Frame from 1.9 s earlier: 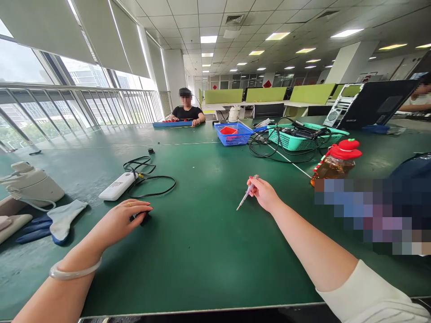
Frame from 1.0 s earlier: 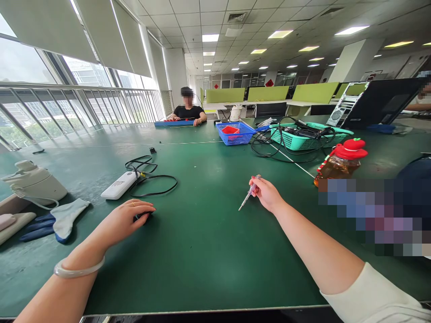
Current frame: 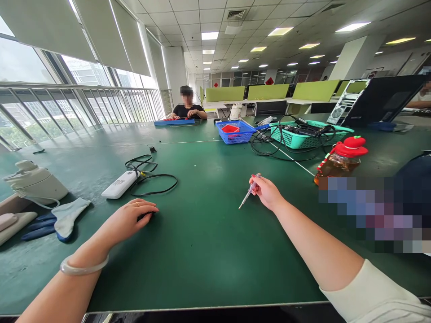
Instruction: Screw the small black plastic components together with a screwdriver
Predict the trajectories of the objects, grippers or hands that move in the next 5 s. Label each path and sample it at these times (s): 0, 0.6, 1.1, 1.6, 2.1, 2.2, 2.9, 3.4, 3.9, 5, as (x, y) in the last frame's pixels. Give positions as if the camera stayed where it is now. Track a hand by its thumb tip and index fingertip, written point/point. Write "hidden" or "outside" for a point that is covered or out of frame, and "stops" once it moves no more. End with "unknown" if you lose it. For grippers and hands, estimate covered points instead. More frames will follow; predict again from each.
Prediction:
clear-handled screwdriver: (249, 193) (248, 193) (248, 194) (245, 194) (243, 194) (243, 195) (234, 219) (227, 212) stops
black plastic housing: (147, 215) (148, 214) (159, 213) (179, 215) (222, 196) (221, 197) (217, 196) stops
left hand: (153, 215)/(158, 211) (154, 216)/(156, 210) (163, 216)/(167, 209) (174, 220)/(185, 218) (223, 200)/(229, 189) (224, 200)/(230, 189) (221, 202)/(222, 192) stops
right hand: (251, 175)/(251, 183) (251, 175)/(251, 183) (249, 176)/(250, 185) (244, 176)/(246, 186) (240, 176)/(243, 187) (241, 176)/(244, 187) (227, 214)/(230, 217) (223, 214)/(225, 217) (223, 214)/(222, 215) (225, 214)/(225, 218)

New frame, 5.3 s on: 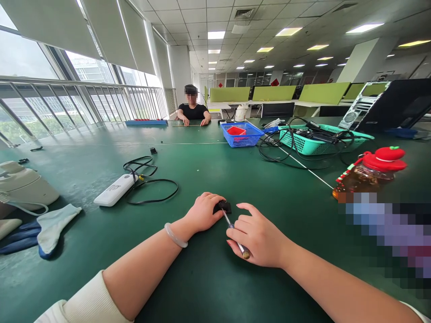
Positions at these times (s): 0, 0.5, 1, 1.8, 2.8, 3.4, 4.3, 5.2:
clear-handled screwdriver: (235, 235) (235, 239) (239, 236) (238, 238) (238, 232) (236, 228) (238, 217) (249, 205)
black plastic housing: (222, 208) (222, 208) (222, 208) (223, 207) (220, 204) (220, 203) (217, 201) (220, 205)
left hand: (223, 211)/(227, 202) (223, 211)/(227, 202) (223, 211)/(226, 201) (222, 209)/(226, 200) (219, 206)/(222, 198) (219, 206)/(222, 198) (220, 206)/(220, 194) (222, 211)/(224, 200)
right hand: (232, 236)/(232, 240) (228, 248)/(236, 244) (231, 235)/(237, 240) (229, 239)/(237, 241) (229, 233)/(236, 237) (228, 229)/(233, 233) (232, 215)/(234, 221) (244, 198)/(242, 207)

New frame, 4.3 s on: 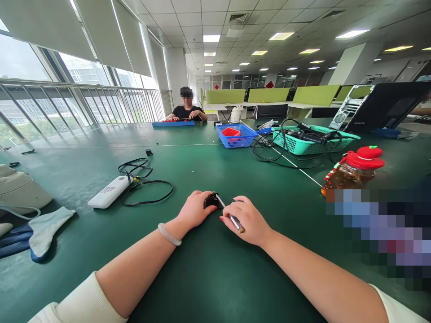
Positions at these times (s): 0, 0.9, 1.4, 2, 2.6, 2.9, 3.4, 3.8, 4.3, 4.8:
clear-handled screwdriver: (231, 215) (241, 204) (238, 206) (243, 210) (240, 212) (236, 216) (235, 218) (239, 211) (240, 211) (237, 198)
black plastic housing: (211, 201) (214, 205) (215, 205) (213, 206) (213, 206) (215, 208) (216, 210) (213, 208) (210, 202) (205, 200)
left hand: (214, 206)/(215, 194) (217, 210)/(218, 200) (218, 210)/(219, 199) (217, 212)/(219, 198) (217, 211)/(218, 199) (218, 216)/(220, 201) (219, 217)/(221, 200) (218, 214)/(220, 200) (214, 204)/(219, 191) (205, 200)/(208, 193)
right hand: (225, 214)/(227, 219) (236, 197)/(235, 206) (232, 201)/(232, 210) (237, 205)/(235, 214) (235, 210)/(234, 218) (231, 217)/(230, 222) (229, 217)/(227, 223) (235, 208)/(232, 214) (236, 211)/(231, 214) (235, 202)/(230, 196)

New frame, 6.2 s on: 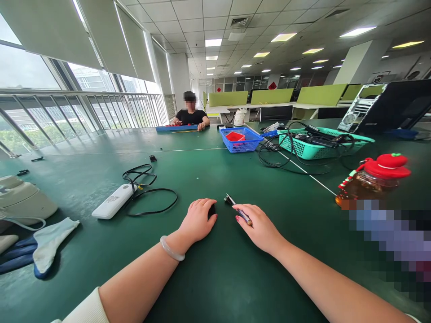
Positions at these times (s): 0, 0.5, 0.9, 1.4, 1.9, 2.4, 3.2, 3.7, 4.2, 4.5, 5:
clear-handled screwdriver: (240, 212) (234, 224) (238, 225) (267, 199) (246, 221) stops
black plastic housing: (211, 211) (214, 214) (214, 215) (215, 214) (211, 221) (148, 236) (117, 244) (115, 245) (122, 233) (126, 232) (120, 234)
small black plastic insert with metal contacts: (228, 201) hidden hidden hidden hidden hidden (128, 226) (125, 231) hidden hidden hidden
left hand: (215, 214)/(217, 203) (218, 216)/(218, 200) (219, 218)/(220, 207) (219, 216)/(220, 209) (213, 222)/(216, 216) (154, 239)/(158, 229) (130, 230)/(133, 215) (125, 226)/(127, 219) (132, 225)/(132, 224) (139, 230)/(139, 224) (125, 233)/(133, 222)
right hand: (238, 215)/(232, 209) (233, 229)/(224, 223) (235, 228)/(228, 225) (265, 197)/(262, 199) (250, 206)/(246, 221) (252, 205)/(247, 219) (252, 205)/(248, 217) (250, 207)/(247, 219) stops

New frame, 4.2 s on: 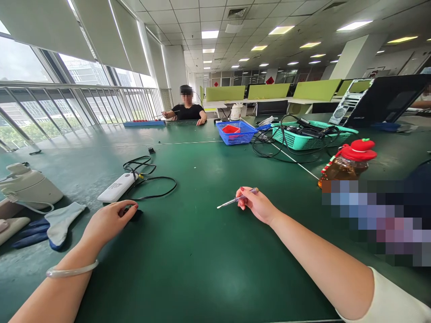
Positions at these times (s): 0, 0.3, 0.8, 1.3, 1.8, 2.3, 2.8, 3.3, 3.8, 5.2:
clear-handled screwdriver: (238, 199) (237, 199) (237, 199) (238, 200) (237, 200) (237, 200) (237, 197) (260, 179) (234, 216) (235, 209)
black plastic housing: (127, 214) (130, 213) (125, 215) (124, 202) (139, 215) (137, 217) (156, 212) (217, 193) (215, 197) (215, 197)
left hand: (136, 207)/(135, 207) (143, 210)/(141, 207) (130, 214)/(136, 206) (134, 205)/(128, 189) (146, 216)/(151, 199) (145, 219)/(150, 208) (161, 216)/(162, 206) (219, 197)/(221, 188) (219, 202)/(219, 190) (218, 202)/(219, 191)
right hand: (240, 188)/(238, 199) (240, 188)/(238, 199) (240, 188)/(238, 199) (239, 189)/(238, 199) (239, 189)/(238, 199) (238, 190)/(238, 200) (241, 187)/(239, 193) (262, 176)/(259, 180) (225, 220)/(232, 222) (230, 207)/(229, 211)

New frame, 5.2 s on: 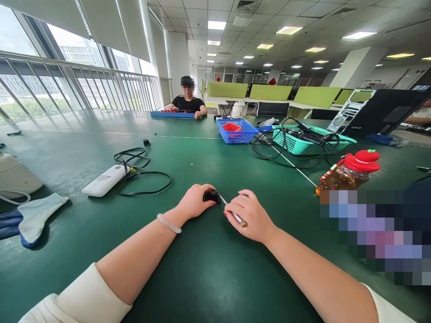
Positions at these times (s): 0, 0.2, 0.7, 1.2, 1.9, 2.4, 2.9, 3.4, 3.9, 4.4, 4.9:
clear-handled screwdriver: (233, 212) (235, 213) (231, 217) (243, 197) (244, 202) (235, 210) (237, 205) (238, 195) (234, 200) (236, 204) (243, 197)
black plastic housing: (211, 196) (212, 197) (212, 195) (211, 197) (214, 198) (213, 200) (212, 197) (206, 192) (212, 199) (211, 197) (215, 204)
square black plastic insert: (129, 212) (129, 212) (129, 212) (129, 212) (129, 212) (129, 212) (129, 212) (129, 212) (214, 199) hidden hidden
left hand: (214, 202)/(216, 191) (214, 202)/(216, 192) (213, 201)/(216, 191) (215, 202)/(216, 192) (217, 207)/(218, 193) (218, 208)/(220, 194) (218, 201)/(219, 190) (207, 190)/(210, 187) (218, 202)/(218, 195) (214, 202)/(217, 187) (218, 208)/(219, 204)
right hand: (228, 209)/(226, 214) (229, 211)/(228, 216) (224, 215)/(224, 220) (237, 193)/(236, 200) (236, 196)/(235, 207) (229, 206)/(229, 213) (232, 202)/(230, 207) (233, 198)/(230, 195) (230, 202)/(226, 201) (233, 204)/(228, 207) (240, 196)/(235, 200)

